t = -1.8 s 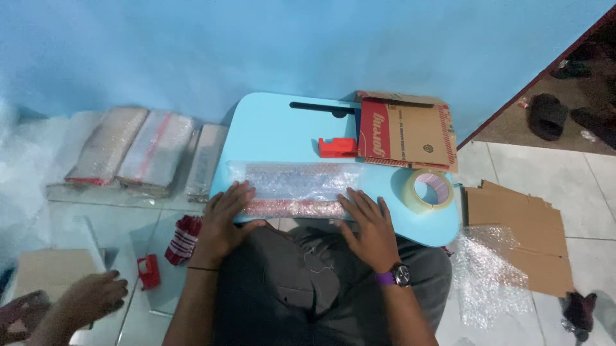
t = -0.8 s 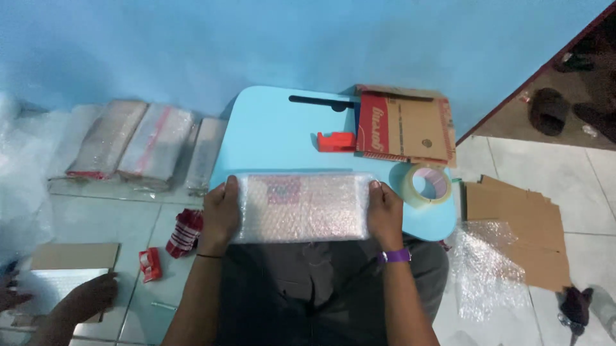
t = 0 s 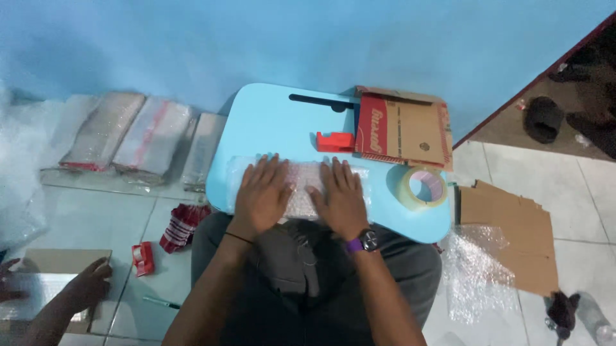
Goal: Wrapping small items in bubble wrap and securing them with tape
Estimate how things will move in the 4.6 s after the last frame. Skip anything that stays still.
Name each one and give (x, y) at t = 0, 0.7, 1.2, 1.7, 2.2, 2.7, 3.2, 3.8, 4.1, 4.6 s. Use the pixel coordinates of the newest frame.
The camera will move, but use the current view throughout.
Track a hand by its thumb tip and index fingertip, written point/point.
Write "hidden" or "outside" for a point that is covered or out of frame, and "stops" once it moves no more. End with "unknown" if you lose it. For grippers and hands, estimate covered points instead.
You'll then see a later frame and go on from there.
bubble-wrapped flat package: (300, 187) (306, 188) (304, 204) (335, 236) (313, 208) (303, 206) (301, 201) (302, 196) (305, 188) (306, 186)
left hand: (292, 186)/(287, 162) (278, 183)/(266, 157) (316, 193)/(307, 169) (313, 216)/(322, 205) (291, 230)/(288, 217) (292, 266)/(301, 241) (288, 259)/(302, 241) (292, 241)/(292, 236) (293, 230)/(284, 240) (293, 226)/(284, 239)
right hand: (312, 189)/(325, 164) (339, 185)/(357, 167) (353, 224)/(351, 222) (356, 236)/(364, 218) (342, 225)/(337, 199) (314, 258)/(313, 242) (316, 252)/(312, 238) (316, 247)/(319, 244) (323, 234)/(322, 243) (322, 224)/(340, 215)

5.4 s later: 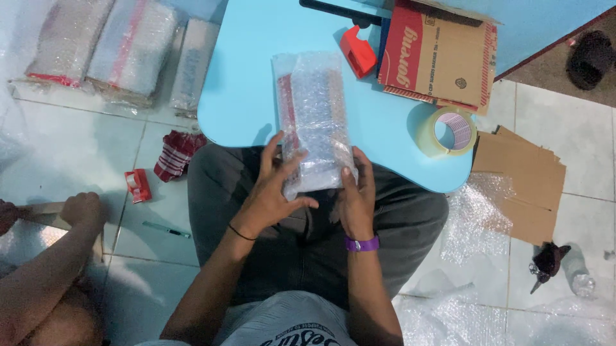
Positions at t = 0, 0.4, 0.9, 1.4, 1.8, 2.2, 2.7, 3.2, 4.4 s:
bubble-wrapped flat package: (313, 123) (310, 126) (305, 122) (310, 116) (309, 113) (303, 102) (300, 96) (300, 95) (304, 86)
left hand: (319, 198)/(305, 152) (295, 180)/(309, 163) (299, 177)/(311, 167) (298, 170)/(310, 167) (295, 163)/(305, 165) (287, 159)/(298, 153) (284, 161)/(297, 150) (286, 156)/(298, 149) (292, 159)/(294, 143)
right hand: (340, 167)/(355, 148) (321, 195)/(329, 176) (333, 183)/(328, 175) (318, 190)/(315, 174) (322, 182)/(311, 172) (319, 182)/(312, 166) (318, 175)/(315, 157) (303, 170)/(308, 153) (318, 160)/(318, 152)

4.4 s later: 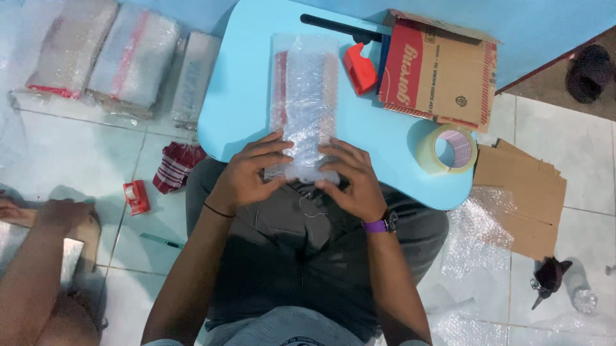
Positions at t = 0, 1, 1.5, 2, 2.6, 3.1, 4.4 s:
bubble-wrapped flat package: (304, 106) (305, 115) (303, 118) stops
left hand: (291, 177)/(293, 162) (290, 179)/(285, 180) (279, 175)/(271, 173) (276, 183)/(269, 185) (276, 181)/(254, 181) (277, 173)/(264, 173) (281, 173)/(294, 176)
right hand: (318, 180)/(318, 171) (315, 187)/(310, 172) (330, 185)/(338, 182) (324, 182)/(334, 179) (335, 194)/(340, 180) (337, 187)/(341, 178) (325, 189)/(319, 177)

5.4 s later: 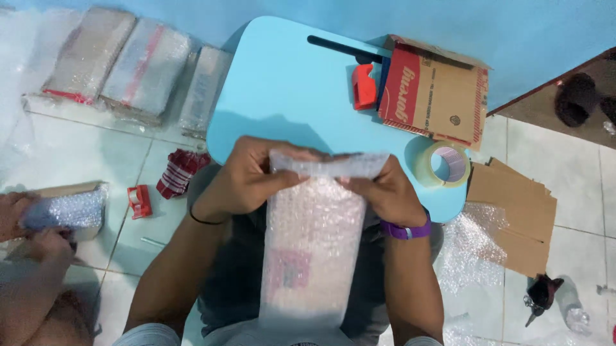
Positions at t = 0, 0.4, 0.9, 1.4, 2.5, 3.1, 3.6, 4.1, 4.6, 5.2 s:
bubble-wrapped flat package: (313, 240) (305, 278) (305, 280) (325, 178) (327, 138) (331, 142) (318, 139) (303, 142) (261, 135) (317, 109)
red tape dispenser: (364, 87) (364, 87) (364, 87) (364, 87) (364, 87) (364, 87) (363, 74) (337, 83) (360, 136) (379, 161)
left hand: (309, 176)/(317, 158) (296, 226)/(306, 223) (306, 222)/(306, 221) (300, 149)/(293, 148) (292, 171)/(279, 152) (290, 156)/(289, 116) (295, 159)/(289, 114) (289, 157)/(269, 117) (221, 161)/(187, 140) (335, 214)/(339, 196)
right hand: (338, 178)/(333, 171) (332, 225)/(325, 221) (357, 224)/(334, 240) (319, 118)/(321, 109) (275, 137)/(292, 124) (291, 134)/(290, 120) (357, 80)/(371, 82) (344, 93)/(353, 76) (372, 145)/(371, 121) (388, 167)/(382, 155)

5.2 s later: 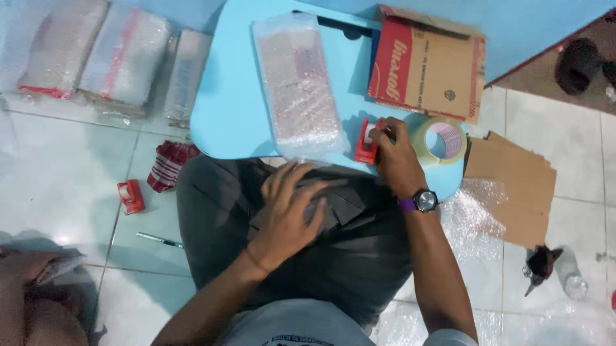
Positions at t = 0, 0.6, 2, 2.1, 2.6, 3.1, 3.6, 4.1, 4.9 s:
strip of clear tape: hidden hidden (380, 168) (379, 178) (336, 188) (331, 195) (363, 159) (308, 122) (305, 114)
left hand: (323, 198)/(326, 180) (362, 166)/(381, 109) (369, 167)/(387, 106) (368, 170)/(381, 117) (332, 186)/(326, 168) (322, 206)/(320, 184) (296, 156)/(309, 145) (291, 149)/(294, 140) (288, 127)/(287, 130)
right hand: (379, 146)/(372, 134) (376, 144)/(371, 151) (385, 170)/(377, 180) (388, 176)/(372, 180) (343, 185)/(337, 180) (337, 190)/(336, 191) (348, 178)/(364, 150) (305, 155)/(319, 120) (306, 129)/(322, 106)

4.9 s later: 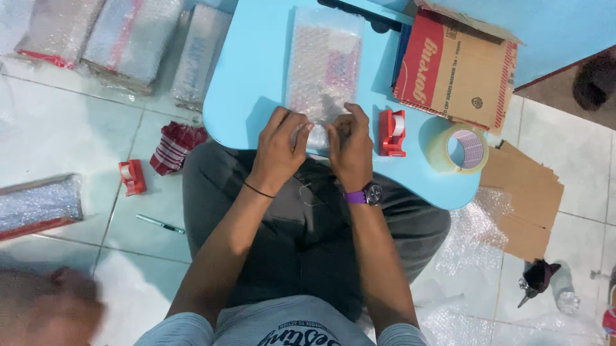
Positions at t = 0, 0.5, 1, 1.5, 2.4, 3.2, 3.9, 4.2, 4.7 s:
bubble-wrapped flat package: (323, 79) (325, 75) (325, 71) (324, 66) (332, 66) (328, 66) (328, 66) (329, 65) (323, 67)
left hand: (311, 121)/(310, 124) (305, 117)/(300, 120) (306, 116)/(303, 115) (321, 158)/(332, 136) (327, 161)/(340, 128) (313, 150)/(337, 127) (316, 153)/(329, 137) (319, 152)/(332, 134) (319, 156)/(332, 134)
right hand: (329, 124)/(349, 102) (332, 127)/(349, 110) (330, 139)/(338, 114) (331, 140)/(347, 91) (343, 146)/(359, 84) (329, 115)/(331, 112) (317, 121)/(327, 114) (324, 116)/(347, 100) (338, 98)/(350, 96)

